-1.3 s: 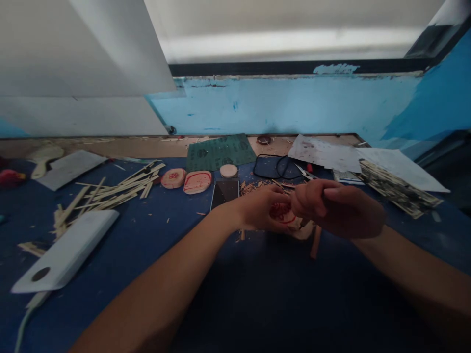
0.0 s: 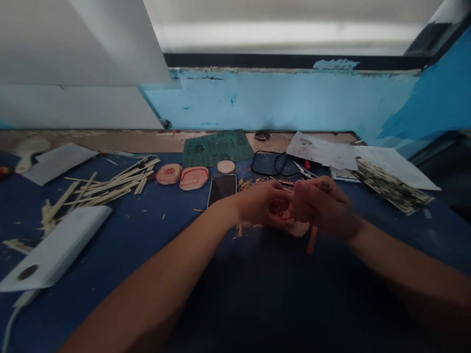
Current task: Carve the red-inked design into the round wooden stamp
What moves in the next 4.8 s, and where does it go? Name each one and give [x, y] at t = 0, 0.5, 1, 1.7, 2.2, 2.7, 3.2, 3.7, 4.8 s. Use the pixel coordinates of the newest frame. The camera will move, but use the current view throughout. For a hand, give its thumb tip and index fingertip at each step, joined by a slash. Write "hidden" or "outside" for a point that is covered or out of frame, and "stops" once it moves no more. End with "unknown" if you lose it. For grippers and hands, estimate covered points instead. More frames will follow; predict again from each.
carving tool with tan wooden handle: [322, 187] [323, 189] [319, 193] [319, 195] [335, 186] [315, 199] [314, 201] [316, 201] [331, 198]
right hand: [296, 181]/[316, 214] [296, 188]/[316, 219] [292, 195]/[314, 223] [293, 196]/[314, 225] [300, 187]/[324, 219] [293, 195]/[312, 224] [290, 200]/[308, 230] [292, 199]/[311, 231] [294, 198]/[311, 229]

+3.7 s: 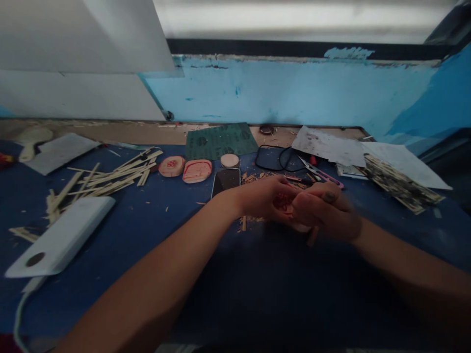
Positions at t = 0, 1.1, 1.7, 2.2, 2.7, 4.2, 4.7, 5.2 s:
carving tool with tan wooden handle: [325, 197] [341, 195] [327, 194] [337, 198] [343, 196] [341, 199] [342, 196] [337, 170]
left hand: [292, 226]/[300, 212] [293, 226]/[300, 212] [291, 225]/[299, 212] [292, 225]/[298, 211] [292, 225]/[301, 211] [291, 225]/[300, 210] [291, 225]/[298, 212] [290, 225]/[303, 198]
right hand: [300, 195]/[318, 228] [302, 194]/[319, 226] [301, 193]/[323, 223] [301, 195]/[325, 227] [302, 196]/[322, 228] [304, 194]/[323, 227] [304, 191]/[325, 225] [317, 167]/[329, 195]

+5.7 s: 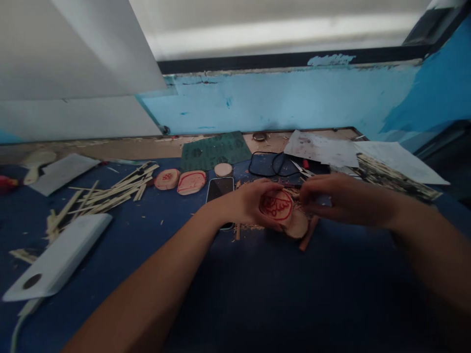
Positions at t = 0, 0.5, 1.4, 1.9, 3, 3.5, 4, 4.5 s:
carving tool with reddish-brown handle: [309, 233] hidden hidden hidden [305, 187] stops
left hand: [282, 234]/[289, 189] [283, 230]/[287, 188] [285, 229]/[287, 208] stops

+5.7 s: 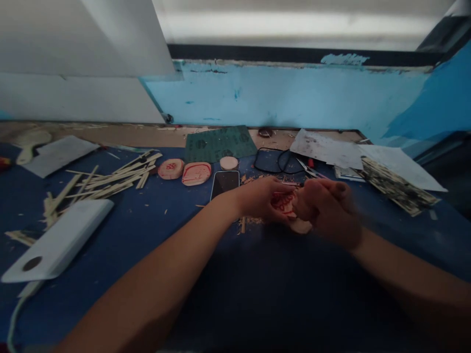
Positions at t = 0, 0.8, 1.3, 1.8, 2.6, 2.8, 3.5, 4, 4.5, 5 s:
carving tool with reddish-brown handle: [330, 191] [320, 180] [309, 173] hidden hidden hidden hidden hidden hidden hidden
carving tool with tan wooden handle: hidden hidden hidden hidden hidden hidden [332, 181] [322, 176] [327, 176] [333, 176]
left hand: [290, 222]/[295, 201] [290, 222]/[296, 204] [288, 224]/[299, 188] [290, 219]/[298, 188] [288, 221]/[295, 204] [287, 221]/[294, 205] [288, 222]/[290, 208] [290, 220]/[293, 207] [288, 222]/[291, 209] [285, 224]/[293, 206]
right hand: [303, 179]/[315, 212] [296, 173]/[309, 201] [301, 183]/[302, 182] [309, 205]/[310, 207] [318, 176]/[325, 204] [317, 163]/[330, 195] [313, 163]/[323, 202] [296, 175]/[306, 187] [302, 172]/[310, 201] [302, 168]/[313, 199]

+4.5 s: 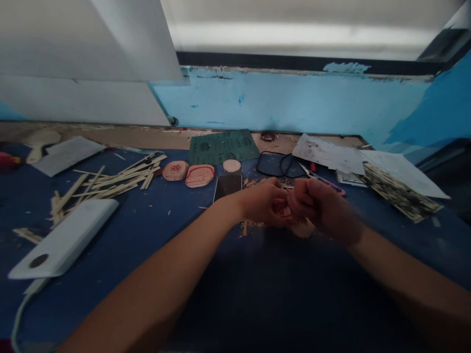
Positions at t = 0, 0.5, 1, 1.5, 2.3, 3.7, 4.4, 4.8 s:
carving tool with tan wooden handle: [329, 184] [334, 184] [327, 189] [329, 189] [327, 188] [325, 195] [320, 189] [322, 188]

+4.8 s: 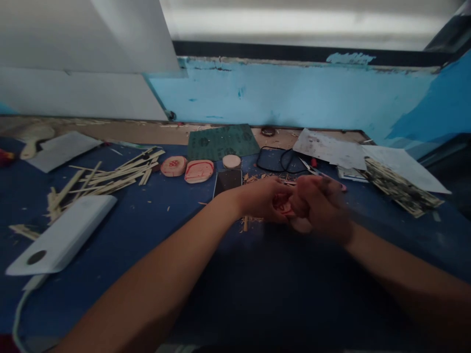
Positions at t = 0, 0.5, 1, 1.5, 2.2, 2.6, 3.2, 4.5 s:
round wooden stamp with red design: [285, 205] [285, 206] [283, 205] [281, 198] [295, 212] [298, 218] [297, 210] [287, 199]
left hand: [285, 223]/[293, 209] [285, 224]/[295, 209] [290, 229]/[301, 196] [287, 212]/[286, 195] [309, 227]/[305, 221] [313, 235]/[313, 202] [299, 231]/[306, 197] [302, 215]/[302, 202]
right hand: [298, 178]/[308, 208] [297, 178]/[307, 206] [316, 165]/[314, 189] [312, 181]/[314, 182] [307, 189]/[307, 180] [308, 185]/[308, 159] [306, 189]/[305, 152] [308, 196]/[306, 197]

